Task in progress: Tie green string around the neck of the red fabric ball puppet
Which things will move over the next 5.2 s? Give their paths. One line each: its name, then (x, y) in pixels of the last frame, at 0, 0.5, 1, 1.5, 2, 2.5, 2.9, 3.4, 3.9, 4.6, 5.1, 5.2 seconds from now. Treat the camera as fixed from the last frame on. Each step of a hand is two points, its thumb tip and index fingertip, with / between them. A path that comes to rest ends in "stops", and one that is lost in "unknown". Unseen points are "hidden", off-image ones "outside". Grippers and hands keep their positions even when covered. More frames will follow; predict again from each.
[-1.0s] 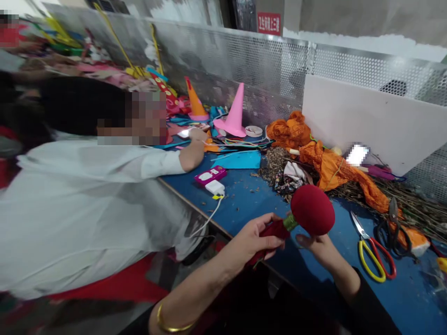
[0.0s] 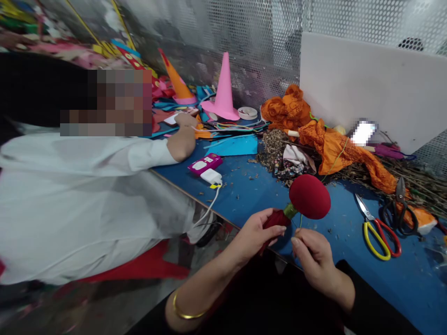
red fabric ball puppet on a stick: (300, 203) (299, 199) (300, 200) (315, 208) (306, 221) (314, 211) (312, 228) (314, 197) (307, 197) (310, 193) (311, 194) (317, 198)
thin green string: (300, 223) (302, 219) (308, 224) (324, 192) (325, 193) (328, 191) (329, 197) (323, 206) (314, 220) (307, 219) (305, 207) (299, 192)
left hand: (290, 228)/(286, 222) (290, 219)/(287, 219) (285, 220)/(287, 210) (292, 230)/(296, 227) (296, 239)/(303, 228) (293, 233)/(299, 223) (289, 239)/(291, 228) (295, 217)/(296, 209) (298, 220)/(299, 215) (298, 216)/(299, 204) (300, 219)/(298, 206) (302, 222)/(299, 210)
right hand: (294, 240)/(303, 260) (294, 234)/(297, 251) (294, 236)/(291, 244) (304, 220)/(301, 232) (307, 215)/(306, 227) (310, 223)/(314, 231) (342, 191)/(337, 197) (298, 225)/(295, 221) (324, 216)/(315, 233) (319, 210)/(315, 224) (312, 212)/(316, 209) (311, 209)/(315, 209)

